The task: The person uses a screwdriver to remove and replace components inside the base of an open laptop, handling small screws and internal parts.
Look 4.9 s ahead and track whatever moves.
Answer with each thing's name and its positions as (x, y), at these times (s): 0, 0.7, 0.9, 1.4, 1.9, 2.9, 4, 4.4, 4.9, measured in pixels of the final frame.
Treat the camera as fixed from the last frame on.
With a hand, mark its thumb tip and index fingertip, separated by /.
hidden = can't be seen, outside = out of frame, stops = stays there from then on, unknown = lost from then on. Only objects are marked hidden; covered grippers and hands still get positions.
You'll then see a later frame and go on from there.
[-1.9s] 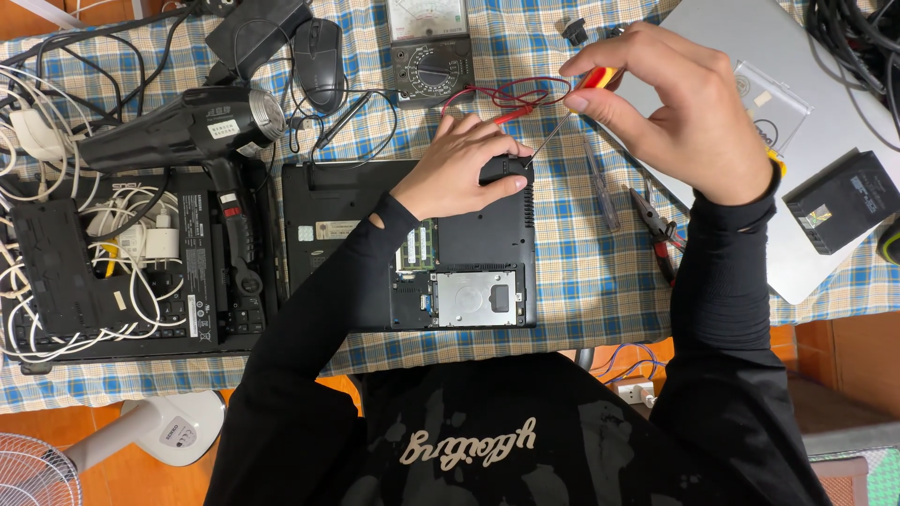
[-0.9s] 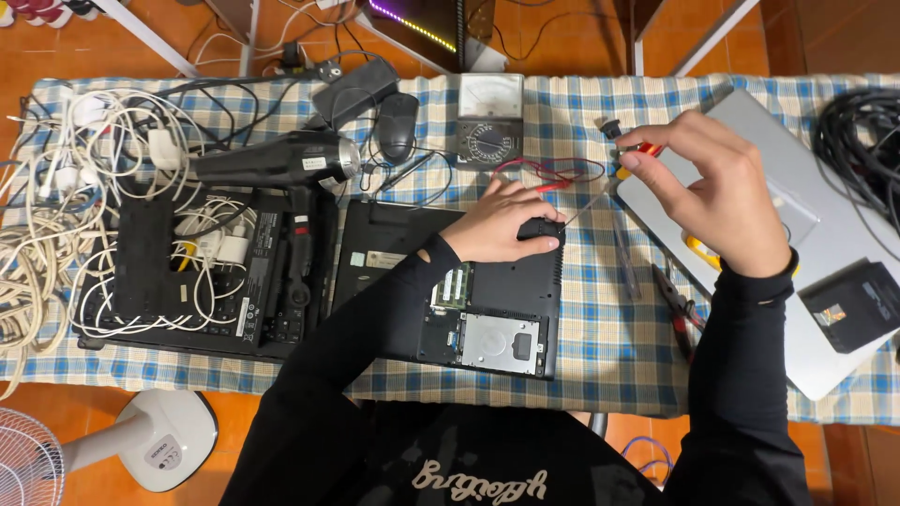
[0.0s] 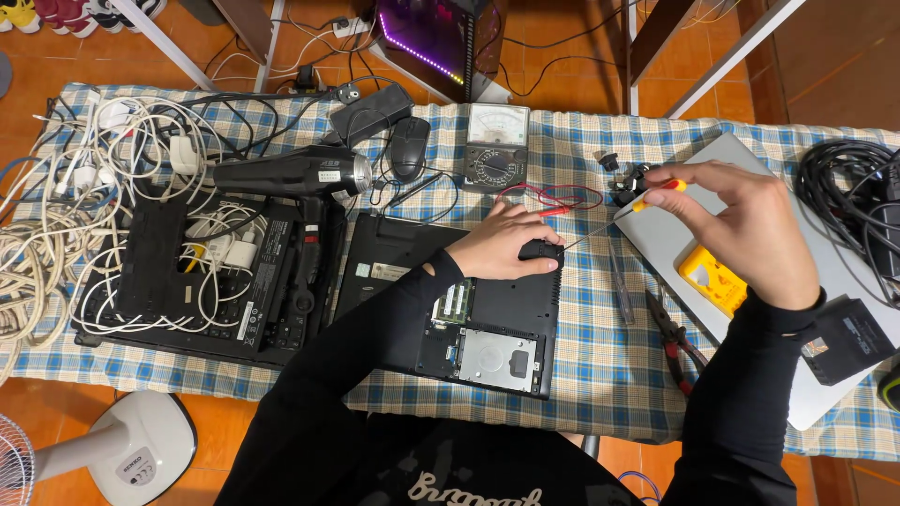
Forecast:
right hand: (652, 200)/(654, 176) (647, 195)/(644, 170) (662, 195)/(649, 164) (651, 192)/(640, 162) (643, 199)/(640, 164) (641, 201)/(634, 173) (631, 206)/(625, 181) (628, 209)/(625, 183) (625, 201)/(627, 182)

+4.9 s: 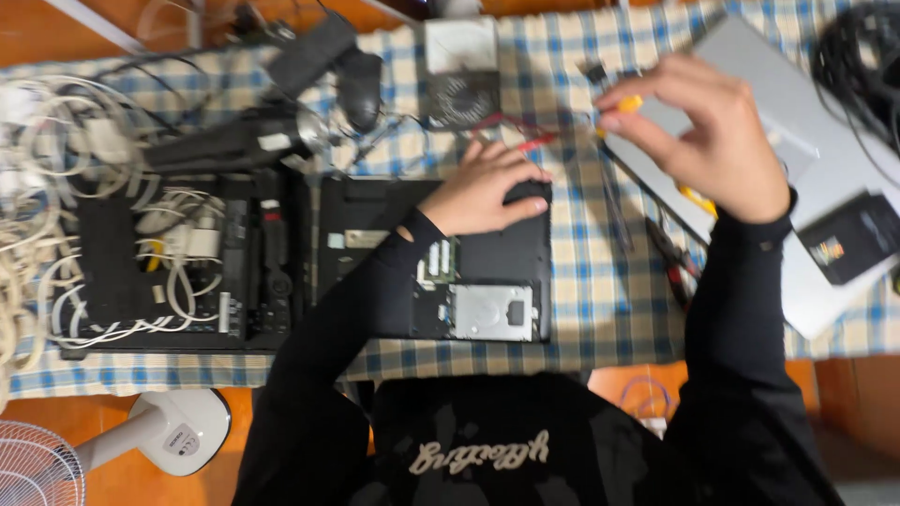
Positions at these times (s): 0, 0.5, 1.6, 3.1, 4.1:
red and yellow screwdriver: (602, 129) (605, 127) (578, 143) (582, 148) (590, 133)
right hand: (606, 123)/(606, 100) (597, 131)/(602, 104) (585, 147)/(572, 108) (586, 151)/(576, 128) (603, 132)/(592, 108)

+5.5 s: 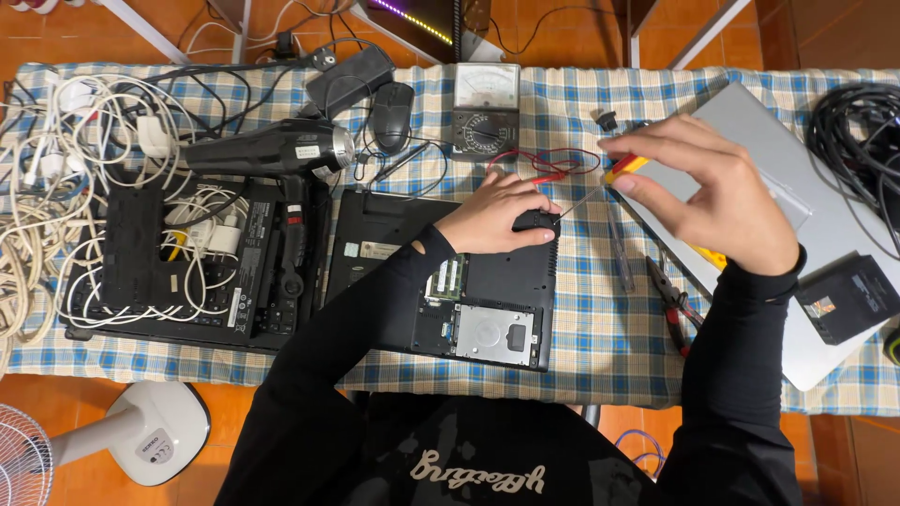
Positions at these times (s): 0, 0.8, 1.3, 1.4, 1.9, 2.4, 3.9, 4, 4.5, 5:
red and yellow screwdriver: (610, 177) (608, 182) (607, 182) (608, 183) (608, 185) (605, 180) (601, 188) stops
right hand: (618, 189)/(611, 151) (622, 189)/(611, 159) (616, 183)/(603, 154) (612, 188)/(604, 160) (610, 194)/(606, 157) (617, 191)/(609, 156) (601, 199)/(598, 180) stops

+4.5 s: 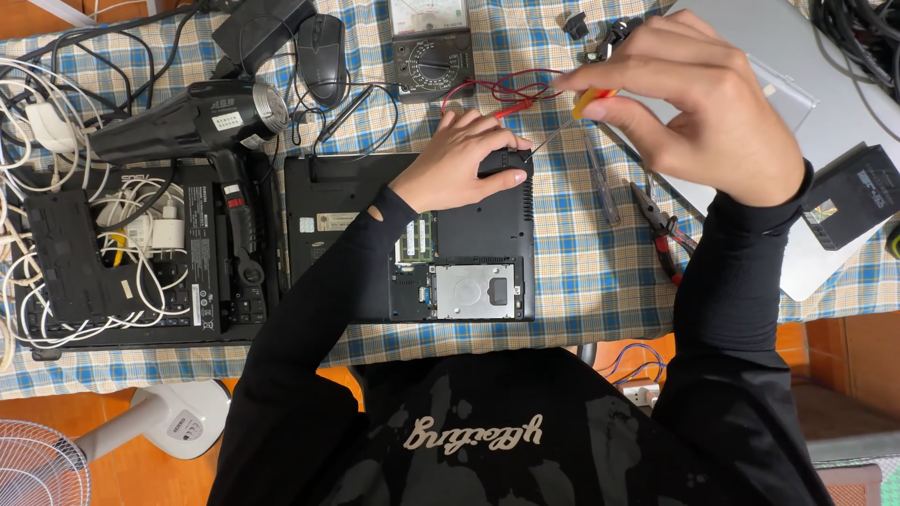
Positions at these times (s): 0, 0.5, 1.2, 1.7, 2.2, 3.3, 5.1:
red and yellow screwdriver: (579, 110) (578, 111) (586, 105) (585, 94) (586, 116) (583, 99) (767, 140)
left hand: (522, 182)/(525, 152) (522, 185)/(525, 153) (509, 262)/(495, 208) (539, 352)/(517, 265) (540, 338)/(516, 256) (545, 319)/(518, 245) (523, 324)/(502, 273)
right hand: (587, 120)/(577, 92) (582, 119)/(577, 87) (588, 116)/(577, 87) (579, 116)/(569, 87) (579, 127)/(571, 100) (595, 100)/(584, 51) (890, 143)/outside

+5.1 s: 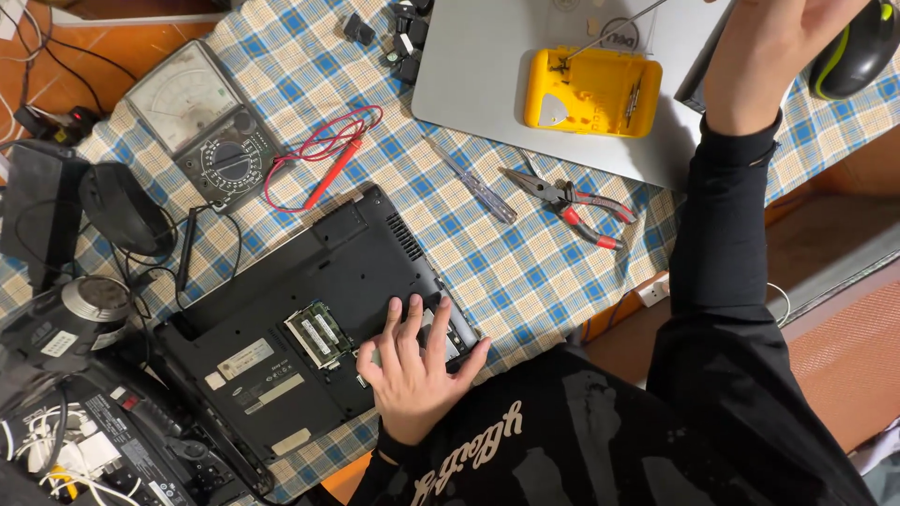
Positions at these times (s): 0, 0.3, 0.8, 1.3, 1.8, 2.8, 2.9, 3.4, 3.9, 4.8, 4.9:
red and yellow screwdriver: (652, 8) (652, 16) (649, 15) (664, 14) (674, 14) (700, 10) (704, 9) (715, 3) (681, 5) (609, 8) (565, 42)
black laptop with open base: (318, 335) (318, 335) (318, 335) (318, 335) (318, 335) (318, 335) (318, 335) (318, 335) (315, 304) (336, 341) (340, 338)
left hand: (483, 335)/(438, 302) (483, 337)/(440, 304) (483, 339)/(441, 306) (484, 338)/(441, 304) (483, 339)/(440, 304) (485, 339)/(442, 304) (485, 338)/(442, 304) (482, 338)/(440, 302) (498, 317)/(460, 268) (318, 279)/(315, 253) (331, 271)/(330, 253)

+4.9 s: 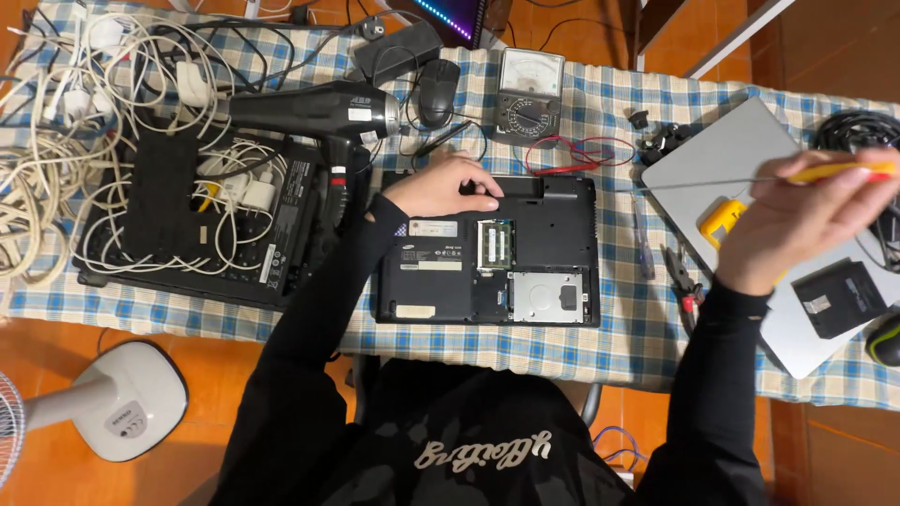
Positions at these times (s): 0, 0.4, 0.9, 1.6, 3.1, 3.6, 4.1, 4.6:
red and yellow screwdriver: (796, 177) (701, 155) (653, 163) (620, 170) (543, 165) (550, 159) stops
black laptop with open base: (488, 249) (498, 247) (510, 231) stops
left hand: (496, 210)/(500, 200) (506, 208)/(507, 201) (516, 196)/(510, 194) (518, 197)/(516, 195) (509, 186)/(509, 182) stops
right hand: (858, 171)/(842, 161) (752, 142)/(739, 139) (701, 149)/(689, 143) (651, 160)/(650, 154) (540, 173)/(535, 154) (551, 166)/(540, 146) (552, 161)/(542, 140) (554, 162)/(543, 136)

